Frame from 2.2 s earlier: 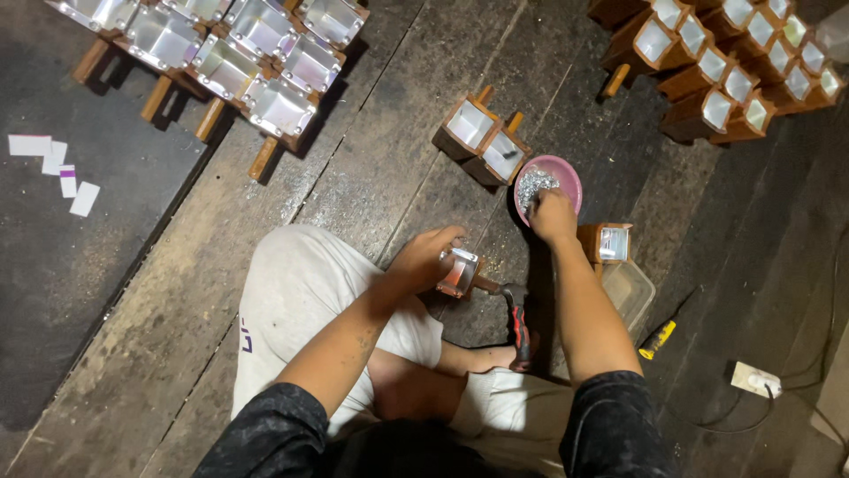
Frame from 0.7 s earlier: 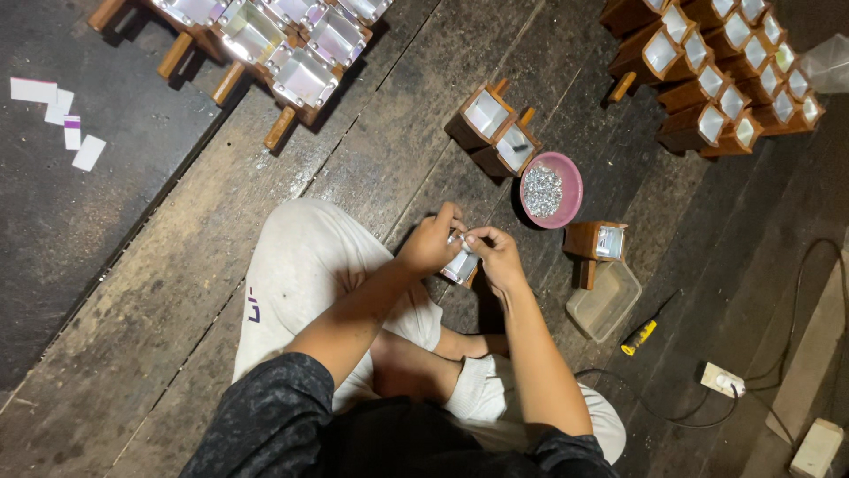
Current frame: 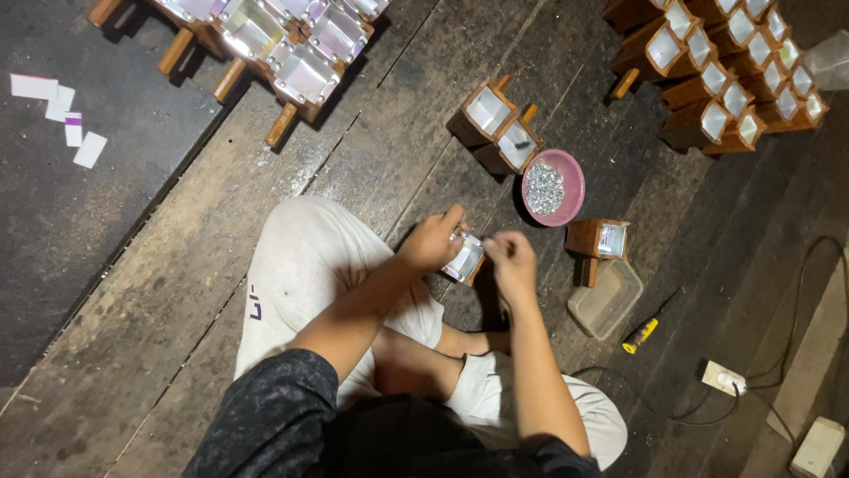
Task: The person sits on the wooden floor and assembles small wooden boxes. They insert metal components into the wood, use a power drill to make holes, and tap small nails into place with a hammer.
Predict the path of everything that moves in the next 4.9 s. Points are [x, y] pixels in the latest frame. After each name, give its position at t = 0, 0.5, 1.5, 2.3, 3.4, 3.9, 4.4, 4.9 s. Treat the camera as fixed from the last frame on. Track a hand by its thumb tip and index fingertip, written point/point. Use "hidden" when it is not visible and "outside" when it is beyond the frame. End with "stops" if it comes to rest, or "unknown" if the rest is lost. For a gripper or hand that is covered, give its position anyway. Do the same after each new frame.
small wooden box with metal lining and handle: [463, 259] [462, 258] [464, 254] [463, 259] [456, 265] [461, 276] [465, 276] [466, 269]
claw hammer with red and black handle: hidden [533, 304] [504, 267] [516, 289] [554, 351] [521, 329] stops
left hand: [463, 239]/[462, 222] [459, 238]/[460, 223] [461, 237]/[459, 220] [459, 238]/[461, 223] [450, 252]/[454, 238] [451, 264]/[469, 245] [453, 270]/[463, 247] [456, 262]/[471, 237]
right hand: [487, 241]/[496, 238] [524, 298]/[537, 292] [488, 277]/[498, 268] [504, 295]/[516, 290] [532, 349]/[554, 330] [516, 319]/[524, 305] [589, 268]/[590, 262] [605, 235]/[605, 235]

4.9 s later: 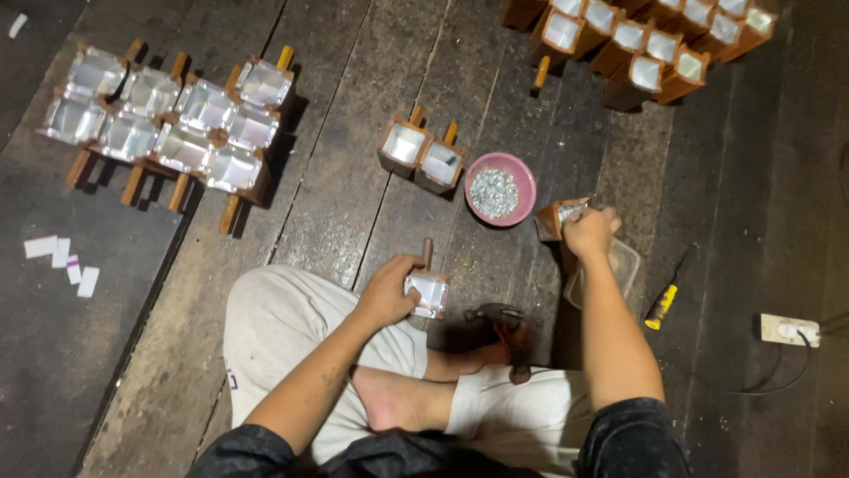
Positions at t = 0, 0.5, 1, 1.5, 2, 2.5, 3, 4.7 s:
small metal strip: hidden hidden [424, 270] [426, 271] [426, 279] [429, 285] [426, 287] [435, 287]
left hand: [414, 290]/[423, 263] [409, 280]/[414, 256] [417, 281]/[419, 249] [421, 279]/[426, 251] [420, 281]/[428, 255] [419, 286]/[432, 261] [419, 289]/[430, 270] [428, 282]/[432, 279]
right hand: [573, 221]/[576, 221] [572, 219]/[576, 207] [433, 272]/[432, 267] [437, 270]/[434, 268] [434, 280]/[435, 275] [430, 291]/[435, 283] [429, 289]/[435, 289] outside

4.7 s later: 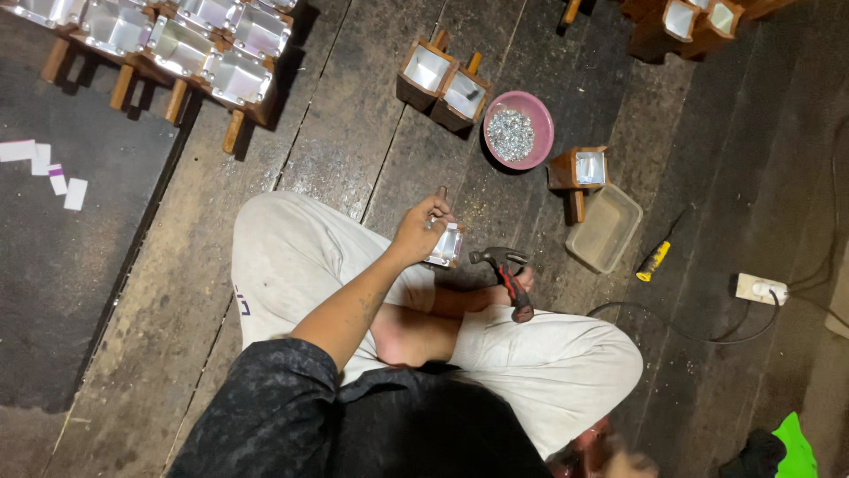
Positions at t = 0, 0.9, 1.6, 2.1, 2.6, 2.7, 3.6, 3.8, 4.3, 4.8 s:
dark red power drill: [590, 449] [713, 341] [571, 241] [545, 242] [504, 224] [504, 222] [486, 219] [480, 218] [474, 219] [464, 216]
left hand: [442, 220]/[447, 216] [448, 219]/[450, 216] [431, 217]/[427, 221] [434, 212]/[429, 213] stops
right hand: [624, 431]/[652, 469] [692, 407]/[784, 355] [604, 306]/[655, 246] [572, 306]/[619, 244] [540, 277]/[574, 212] [541, 276]/[573, 211] [536, 276]/[569, 207] [534, 276]/[563, 206] [530, 280]/[555, 207] [526, 275]/[549, 201]

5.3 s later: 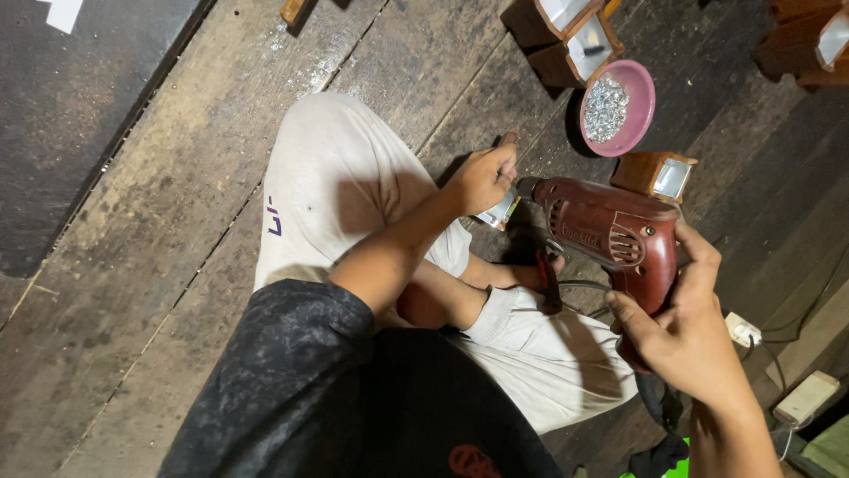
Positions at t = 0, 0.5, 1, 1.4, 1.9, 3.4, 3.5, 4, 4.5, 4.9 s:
dark red power drill: [608, 231] [606, 231] [752, 337] [642, 468] [571, 452] hidden hidden hidden hidden hidden
left hand: [503, 178]/[500, 173] [503, 180]/[501, 175] [508, 172]/[502, 170] [503, 171]/[496, 167] [496, 169]/[489, 162] [516, 187]/[506, 183] [518, 190]/[509, 186] [511, 183]/[501, 178] stops
right hand: [618, 302]/[675, 229] [612, 301]/[669, 230] [713, 373]/[808, 325] outside/[623, 459] unknown

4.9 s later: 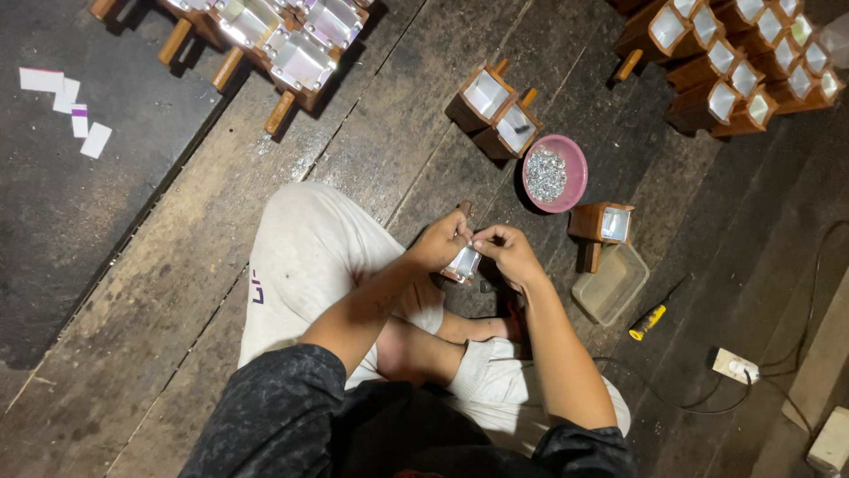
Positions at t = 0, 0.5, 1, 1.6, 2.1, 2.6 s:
claw hammer with red and black handle: [517, 316] [517, 310] [532, 293] [503, 276] [499, 276] [498, 287]
right hand: [473, 244]/[473, 237] [500, 287]/[517, 285] [513, 307]/[534, 282] [497, 297]/[505, 270] stops

